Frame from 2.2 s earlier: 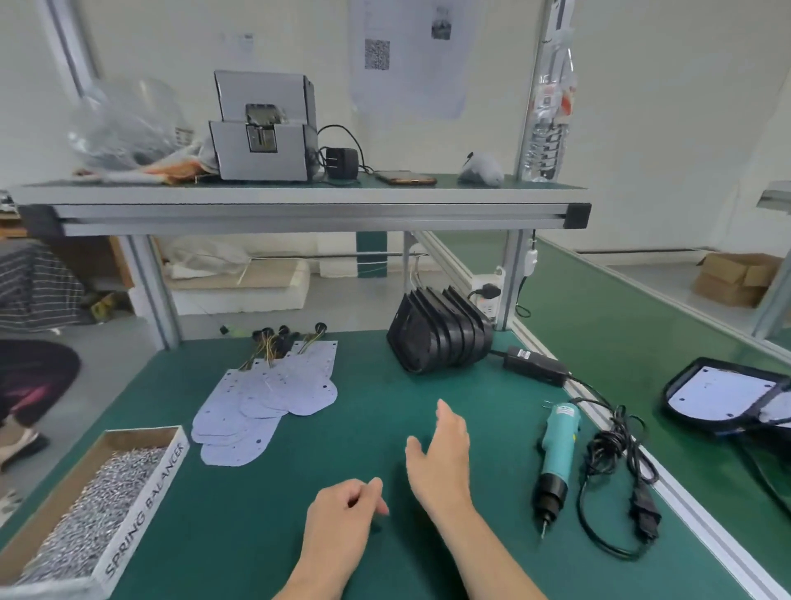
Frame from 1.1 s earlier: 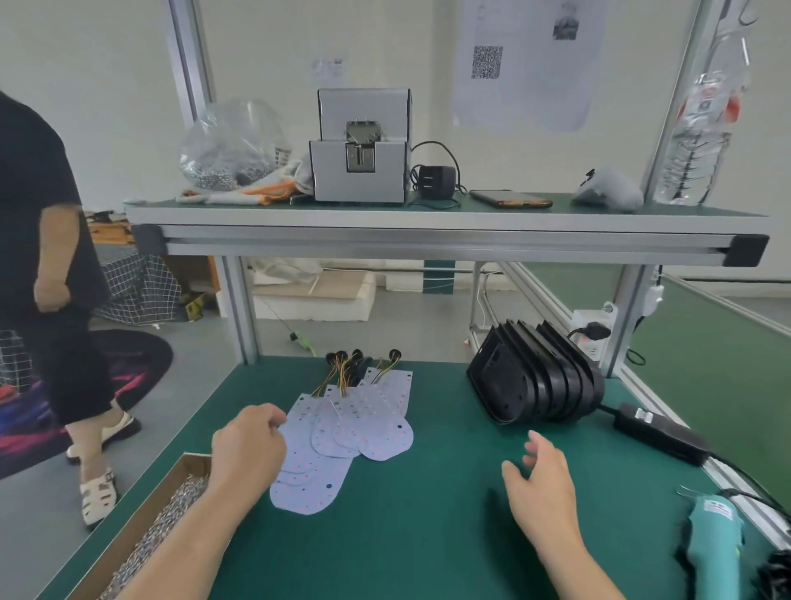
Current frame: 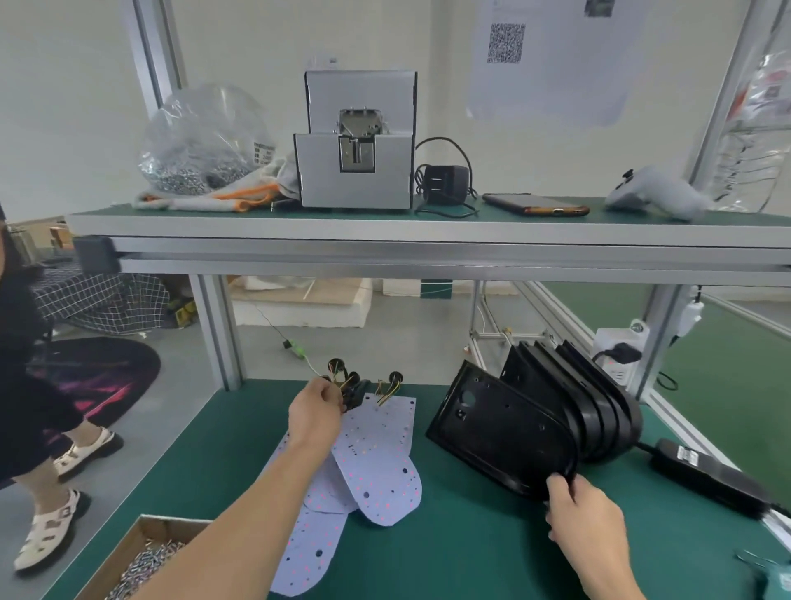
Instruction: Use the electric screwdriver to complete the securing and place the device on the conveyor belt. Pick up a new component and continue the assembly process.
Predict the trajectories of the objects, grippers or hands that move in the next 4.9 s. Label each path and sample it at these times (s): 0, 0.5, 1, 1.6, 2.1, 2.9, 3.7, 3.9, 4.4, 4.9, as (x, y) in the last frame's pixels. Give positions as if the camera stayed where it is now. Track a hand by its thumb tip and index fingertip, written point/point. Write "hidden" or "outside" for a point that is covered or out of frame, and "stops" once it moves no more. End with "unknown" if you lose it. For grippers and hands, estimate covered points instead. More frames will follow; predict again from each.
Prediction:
black plastic housing: (501, 430) (502, 567) outside outside outside (505, 599) (439, 550) (449, 557) outside (472, 526)
white circuit board with cable: (374, 470) (334, 515) outside outside outside outside outside outside outside outside
left hand: (324, 390)/(337, 401) (343, 373)/(354, 404) (545, 479)/(518, 496) (655, 582)/outside (529, 542)/(568, 553) (409, 487)/(418, 490) (332, 497)/(340, 495) (339, 496)/(348, 494) (387, 505)/(402, 475) (373, 521)/(398, 497)
right hand: (556, 477)/(547, 504) (571, 519)/(586, 541) (500, 556)/(517, 502) (548, 561)/(540, 578) (577, 548)/(570, 520) (623, 537)/(614, 551) outside/(564, 591) outside (606, 592)/(587, 575) (604, 593)/(641, 505)

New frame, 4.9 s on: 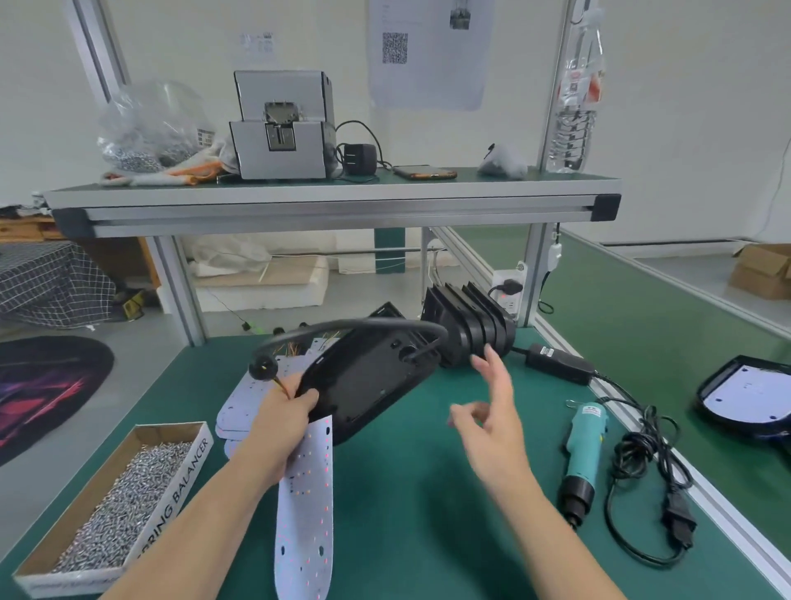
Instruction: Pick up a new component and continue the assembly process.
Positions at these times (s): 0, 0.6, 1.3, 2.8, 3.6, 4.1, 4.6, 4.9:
black plastic housing: (368, 371) (322, 332) (379, 329) (389, 354) (384, 392) (389, 401) (375, 398) (357, 409)
white circuit board with cable: (305, 507) (298, 479) (335, 483) (441, 450) (422, 476) (420, 477) (407, 478) (411, 475)
left hand: (314, 397)/(330, 379) (296, 378)/(303, 370) (310, 373)/(316, 363) (341, 393)/(364, 366) (374, 380)/(380, 376) (382, 392)/(375, 400) (358, 392)/(363, 379) (345, 406)/(314, 348)
right hand: (456, 410)/(472, 352) (494, 433)/(482, 420) (356, 343)/(345, 325) (426, 317)/(439, 282) (403, 355)/(398, 344) (427, 365)/(421, 355) (404, 445)/(430, 383) (429, 432)/(414, 365)

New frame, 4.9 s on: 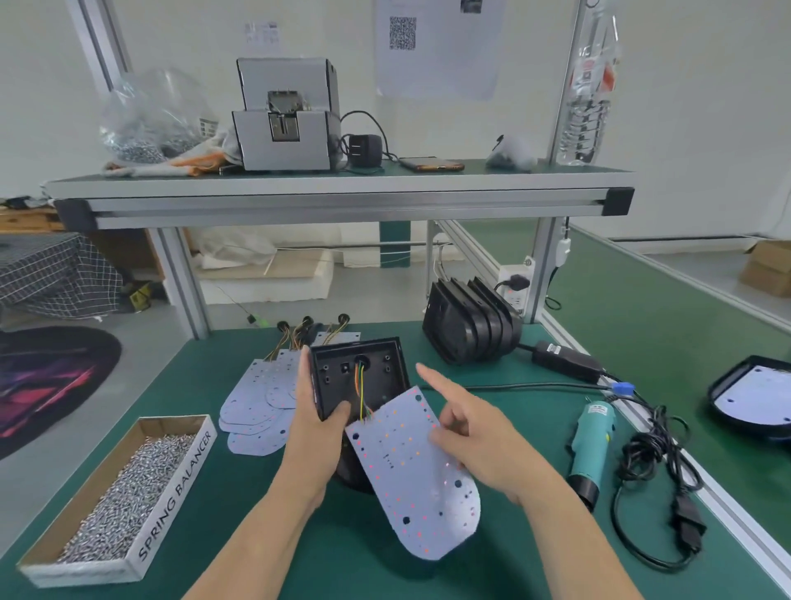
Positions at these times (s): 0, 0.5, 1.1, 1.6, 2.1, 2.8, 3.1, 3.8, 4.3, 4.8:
black plastic housing: (360, 406) (386, 436) (381, 452) (389, 465) (380, 456) (359, 447) (338, 474) (333, 492) (335, 480) (338, 454)
white circuit board with cable: (414, 473) (386, 426) (380, 454) (388, 467) (379, 459) hidden hidden hidden hidden hidden
left hand: (348, 402)/(317, 343) (341, 378)/(351, 359) (365, 386)/(367, 367) (371, 389)/(371, 372) (368, 393)/(361, 371) (340, 417)/(339, 403) (305, 420)/(298, 429) (361, 426)/(373, 393) (320, 441)/(323, 452) (348, 423)/(357, 409)
right hand: (432, 430)/(418, 361) (425, 405)/(421, 363) (447, 393)/(439, 350) (405, 416)/(412, 434) (407, 390)/(405, 394) (414, 433)/(380, 390) (390, 450)/(376, 446) (367, 419)/(355, 414) (352, 403)/(353, 414) (359, 399)/(373, 404)

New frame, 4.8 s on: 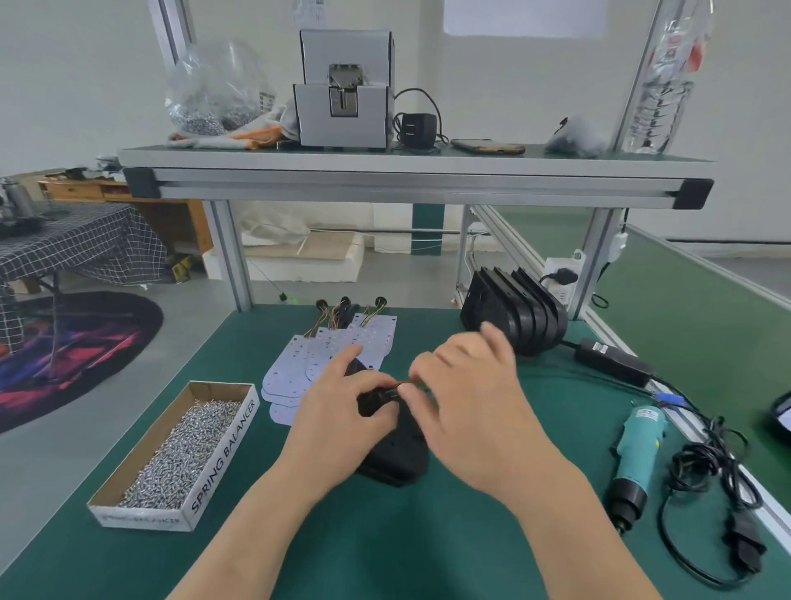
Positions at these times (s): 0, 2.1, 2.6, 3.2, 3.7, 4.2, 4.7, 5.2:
black plastic housing: (386, 433) hidden hidden (406, 424) (433, 426) (436, 437) (443, 460) (442, 460)
white circuit board with cable: hidden hidden hidden hidden (442, 427) (440, 437) (444, 462) (443, 462)
right hand: (411, 380)/(422, 387) (432, 361)/(420, 376) (409, 377)/(407, 375) (426, 400)/(418, 381) (435, 366)/(425, 377) (446, 391)/(438, 382) (459, 418)/(457, 408) (460, 420)/(462, 412)

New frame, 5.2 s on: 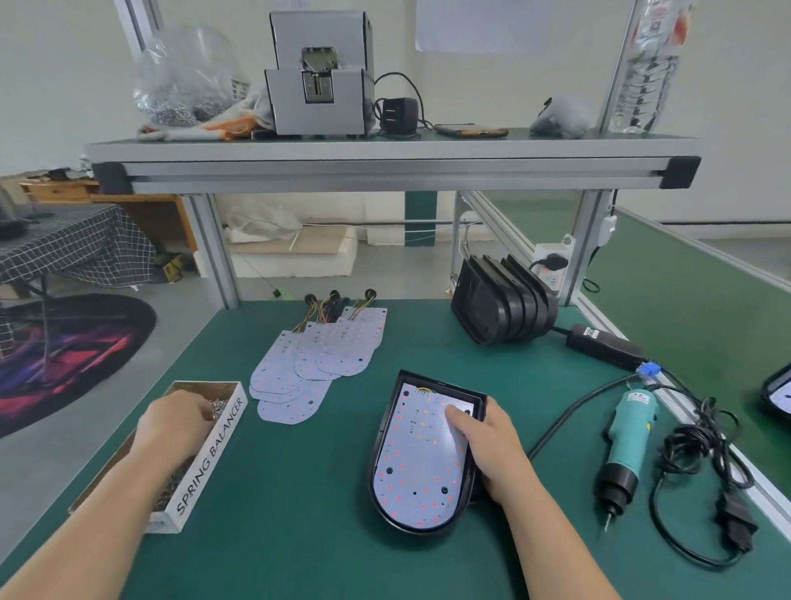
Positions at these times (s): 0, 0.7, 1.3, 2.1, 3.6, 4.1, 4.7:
black plastic housing: (425, 453) (425, 453) (412, 443) stops
white circuit board with cable: (424, 455) (424, 457) (414, 442) stops
teal electric screwdriver: (627, 450) (627, 450) (627, 450) (626, 407) (584, 354) stops
small silver screw: hidden hidden (354, 379) (388, 397) (433, 412) (436, 413) (444, 405)
left hand: (205, 422)/(214, 431) (183, 422)/(197, 424) (356, 383)/(359, 379) (398, 405)/(394, 407) (434, 418)/(434, 419) (439, 422)/(436, 420) (398, 393)/(396, 399)
right hand: (450, 410)/(452, 403) (446, 412)/(450, 406) (513, 379)/(539, 373) (608, 383)/(611, 385) (558, 313)/(577, 328) (553, 316)/(568, 333) (562, 316)/(579, 330)

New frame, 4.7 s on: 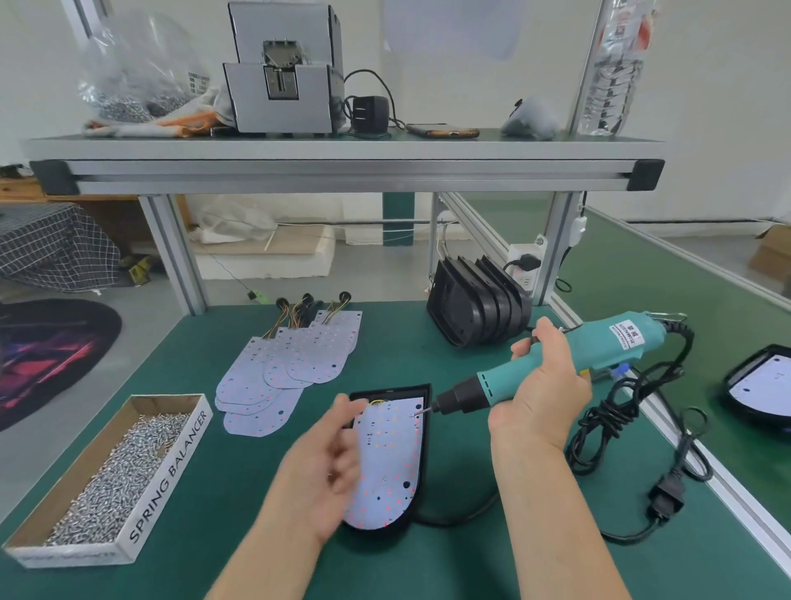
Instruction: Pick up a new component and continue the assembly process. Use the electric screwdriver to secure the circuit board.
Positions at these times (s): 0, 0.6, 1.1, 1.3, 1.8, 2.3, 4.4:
black plastic housing: (383, 458) (407, 461) stops
white circuit board with cable: (383, 461) (405, 464) stops
teal electric screwdriver: (556, 361) (514, 330) (499, 338) (496, 337) (495, 338) (532, 344) (570, 422)
small silver screw: (418, 413) (439, 421) (438, 426) (439, 426) (438, 426) hidden hidden
left hand: (369, 403)/(369, 408) (405, 429)/(382, 430) (402, 431)/(389, 436) (403, 429)/(388, 434) (402, 431)/(389, 434) (403, 428)/(380, 433) (378, 481)/(390, 476)
right hand: (534, 320)/(551, 334) (483, 307)/(492, 324) (467, 316)/(475, 341) (464, 316)/(472, 340) (462, 320)/(473, 349) (495, 314)/(499, 334) (543, 366)/(555, 394)

